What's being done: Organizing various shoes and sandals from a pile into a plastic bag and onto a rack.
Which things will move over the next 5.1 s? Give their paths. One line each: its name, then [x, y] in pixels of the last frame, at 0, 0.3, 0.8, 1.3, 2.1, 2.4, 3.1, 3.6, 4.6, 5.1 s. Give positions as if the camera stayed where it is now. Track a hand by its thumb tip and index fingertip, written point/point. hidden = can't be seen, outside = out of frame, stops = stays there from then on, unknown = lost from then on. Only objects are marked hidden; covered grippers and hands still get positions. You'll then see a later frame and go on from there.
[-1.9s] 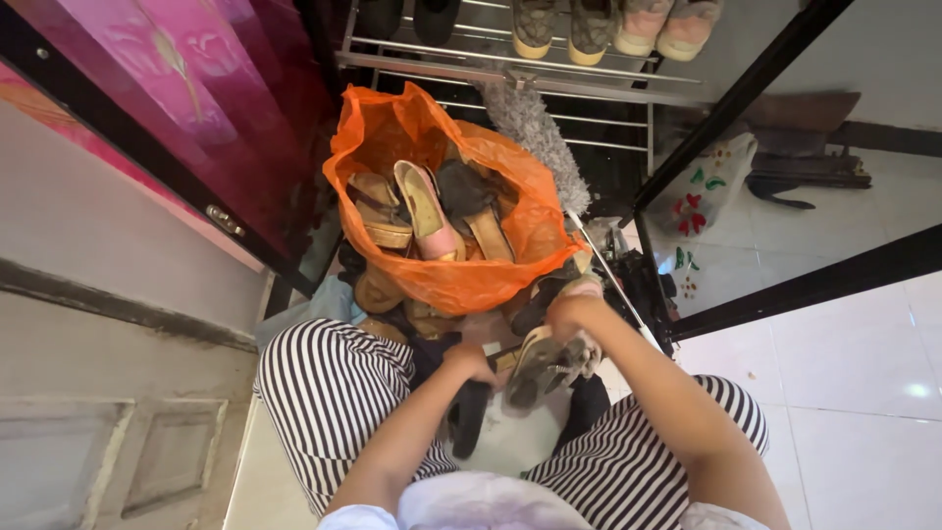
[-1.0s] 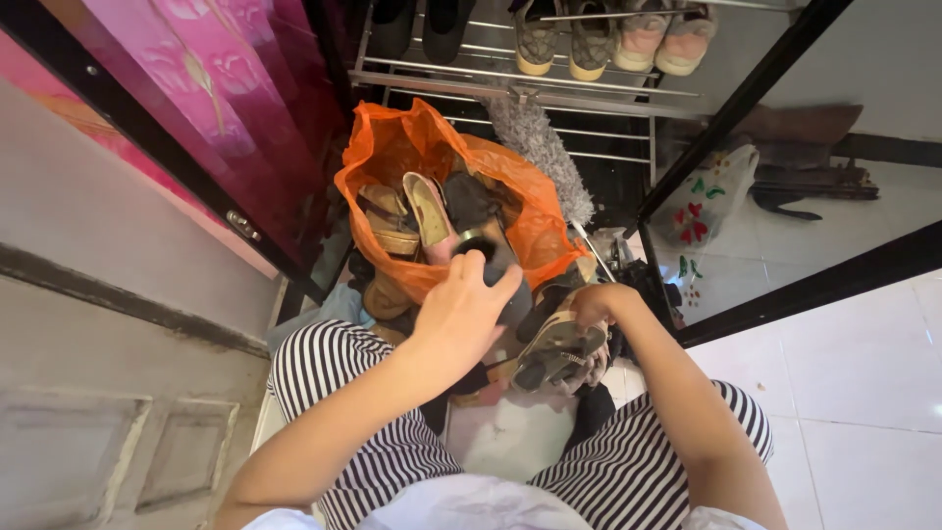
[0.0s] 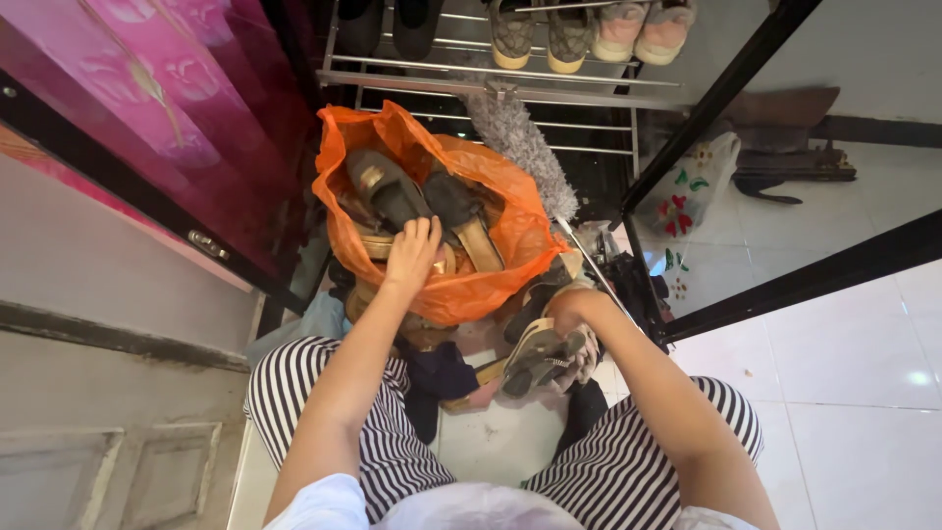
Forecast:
metallic gold thong sandal: [542, 358] [541, 360] [517, 350] [435, 225] [416, 193] [382, 210] stops
pale pink sneaker: [578, 358] [578, 358] [578, 358] [578, 358] [578, 358] [578, 358] [552, 348] [553, 359] [481, 230] [432, 188]
left hand: [427, 247]/[434, 216] [422, 246]/[420, 222] [408, 266]/[414, 234] [412, 268]/[417, 232] [410, 274]/[417, 232] [410, 267]/[413, 234] [419, 264]/[412, 237] [413, 269]/[411, 236] [406, 267]/[404, 237] [406, 270]/[402, 237]
right hand: [565, 339]/[557, 327] [566, 339]/[556, 325] [581, 274]/[569, 275] [500, 218]/[491, 224] [469, 227]/[468, 231] [524, 205]/[518, 197] [569, 325]/[559, 286] [570, 336]/[566, 311] [547, 221]/[551, 221] [480, 205]/[476, 212]

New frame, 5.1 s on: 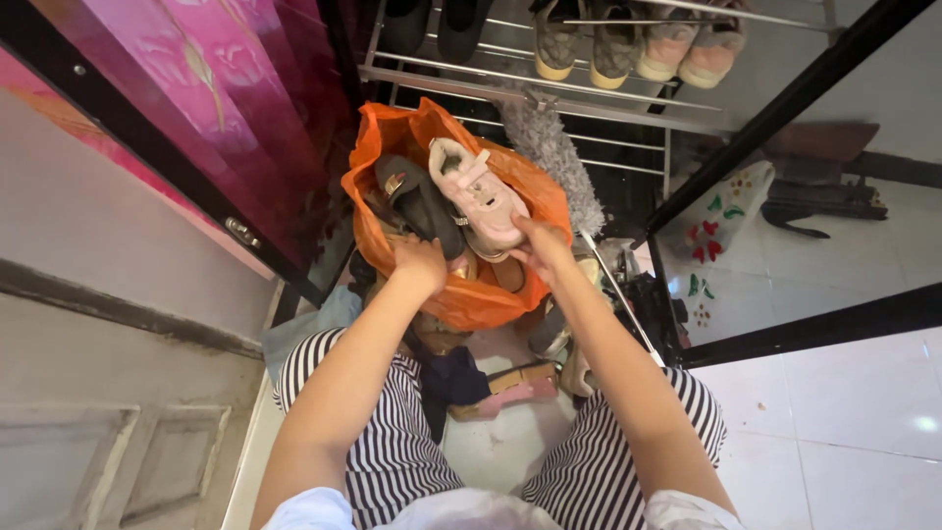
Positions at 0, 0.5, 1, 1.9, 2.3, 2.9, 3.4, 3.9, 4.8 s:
orange plastic bag: [458, 215] [457, 217] [463, 219] [470, 223] [462, 224] [471, 222] [476, 223] [466, 229] [452, 228]
sandal with worn dark sole: [548, 330] [548, 330] [549, 333] [618, 250] [576, 203] [397, 216] [390, 228] [500, 212] [500, 212]
left hand: [433, 271]/[432, 237] [433, 269]/[431, 238] [443, 266]/[427, 250] [439, 266]/[428, 241] [410, 253]/[394, 237] [393, 254]/[380, 244] [381, 236]/[373, 232] [389, 179]/[329, 157] [361, 174]/[345, 170]
right hand: [515, 214]/[508, 220] [541, 213]/[543, 221] [555, 317]/[575, 319] [612, 265]/[620, 268] [567, 240]/[595, 211] [426, 261]/[441, 218] [407, 251]/[431, 223] [534, 238]/[585, 200] [546, 264]/[545, 265]

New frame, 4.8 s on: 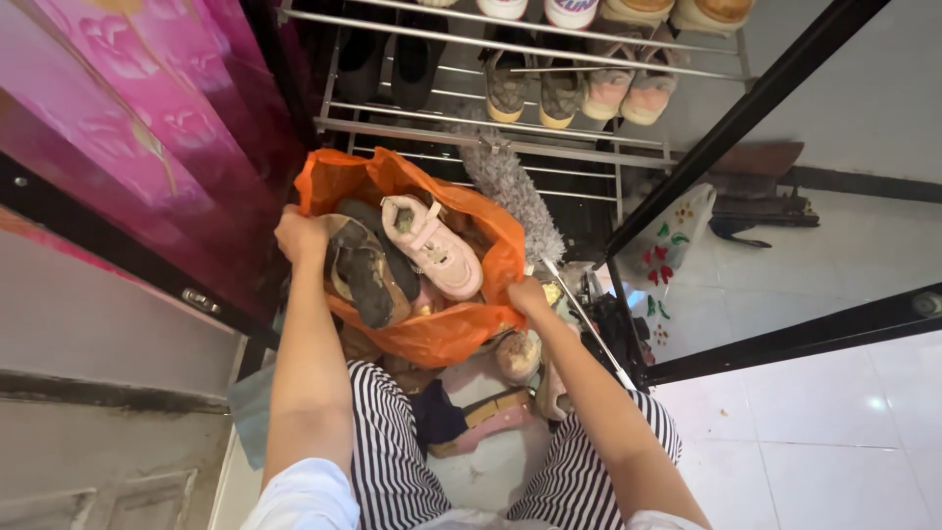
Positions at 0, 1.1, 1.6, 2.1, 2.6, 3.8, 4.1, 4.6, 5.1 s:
orange plastic bag: [415, 258] [406, 235] [418, 223] [439, 246] [447, 253] [436, 263] stops
left hand: [320, 215]/[303, 212] [267, 127]/[271, 137] [253, 114]/[263, 113] [279, 140]/[243, 108] [430, 226]/[440, 207] [503, 398]/[500, 329] [474, 354]/[482, 335] [473, 350]/[473, 344] [473, 351]/[473, 346]
right hand: [510, 283]/[509, 284] [531, 198]/[525, 201] [579, 160]/[572, 160] [566, 218]/[598, 190] [461, 318]/[468, 268] [603, 314]/[596, 319] [576, 378]/[578, 375] [562, 399]/[571, 387] [563, 382]/[580, 372]

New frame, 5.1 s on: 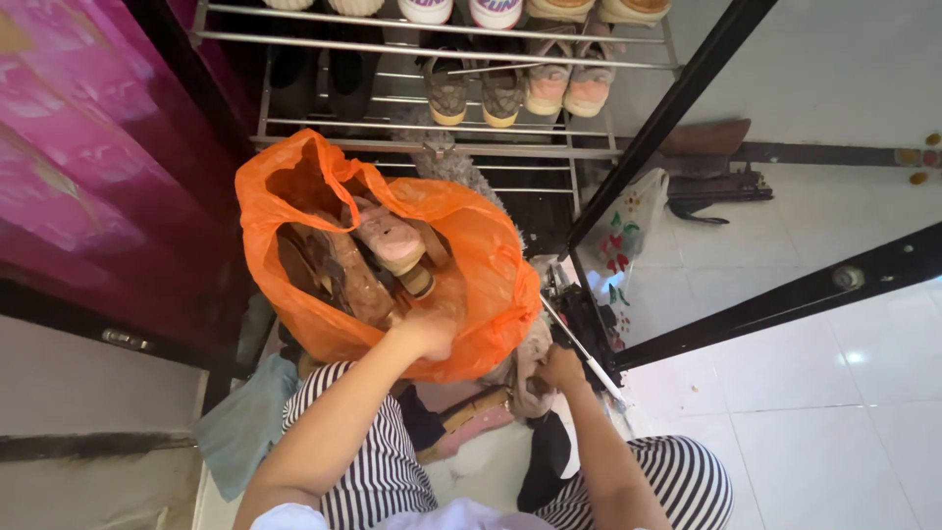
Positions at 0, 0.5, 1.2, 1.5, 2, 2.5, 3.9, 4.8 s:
pale pink sneaker: [533, 368] [570, 286] [409, 280] [384, 234] [383, 231] [401, 232] stops
left hand: [438, 344]/[439, 339] [434, 308]/[417, 313] [385, 310]/[369, 285] [385, 308]/[365, 269] [390, 315]/[353, 249] [388, 308]/[353, 251] [385, 294]/[369, 273] [388, 293]/[371, 272]
right hand: [535, 366]/[551, 355] [583, 267]/[591, 260] [428, 245]/[434, 236] [406, 222]/[407, 212] [404, 214]/[398, 199] [574, 256]/[574, 255] [510, 323]/[510, 317] [482, 296]/[479, 308]

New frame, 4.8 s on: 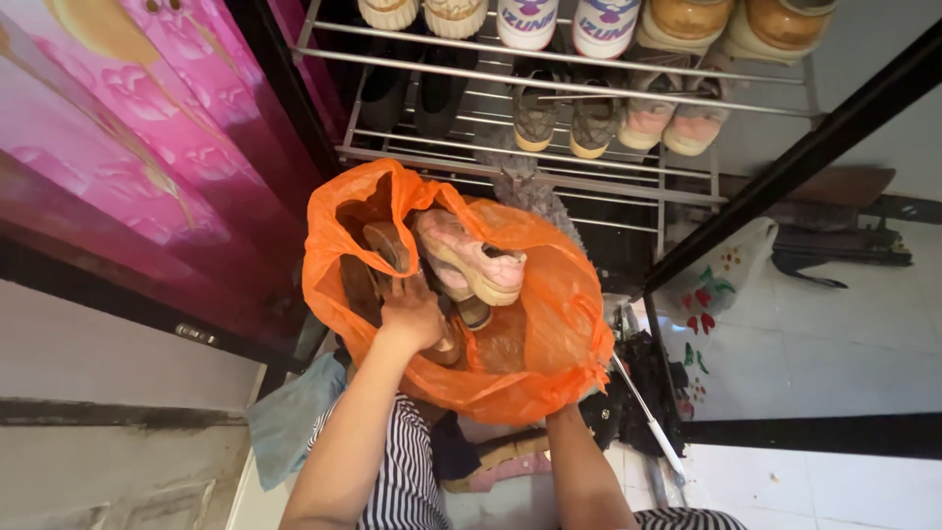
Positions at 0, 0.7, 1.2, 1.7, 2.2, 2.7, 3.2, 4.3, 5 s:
orange plastic bag: [456, 294] [453, 296] [448, 304] [449, 312] [458, 296] [455, 301] [451, 305] stops
black and cream striped platform sandals: hidden [581, 409] [643, 330] [459, 315] [429, 269] [443, 286] stops
cream lace-up sneaker: hidden hidden hidden hidden hidden hidden [541, 416] [538, 431] [595, 420]
left hand: [442, 318]/[428, 293] [435, 322]/[418, 276] [431, 273]/[414, 261] [387, 244]/[368, 231] [424, 268]/[417, 242] [429, 275]/[422, 245] [429, 283]/[422, 246] [432, 289]/[427, 250] [426, 291]/[422, 252]
right hand: [538, 331]/[532, 341] [599, 365]/[589, 372] [664, 341]/[654, 317] [457, 320]/[480, 288] [432, 273]/[456, 252] [598, 241]/[590, 232] [580, 388]/[582, 387] [544, 405]/[546, 406] [585, 390]/[605, 393]

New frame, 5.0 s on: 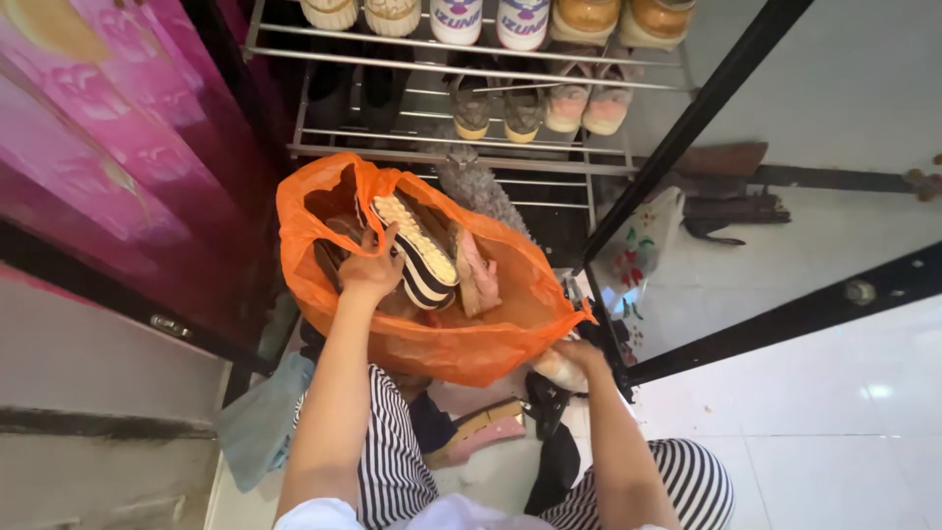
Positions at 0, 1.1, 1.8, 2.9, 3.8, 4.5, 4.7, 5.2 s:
cream lace-up sneaker: [561, 368] [511, 241] [404, 216] [377, 227] [387, 243] stops
left hand: [400, 257]/[392, 222] [401, 255]/[392, 221] [376, 244]/[369, 234] [347, 203]/[332, 191] [374, 209]/[359, 201] [378, 213]/[365, 198] stops
right hand: [550, 342]/[567, 345] [536, 263]/[548, 215] [412, 262]/[409, 198] [403, 284]/[387, 272] [526, 359]/[540, 347] [511, 374]/[523, 354] [512, 368]/[527, 354] [517, 364]/[528, 356]

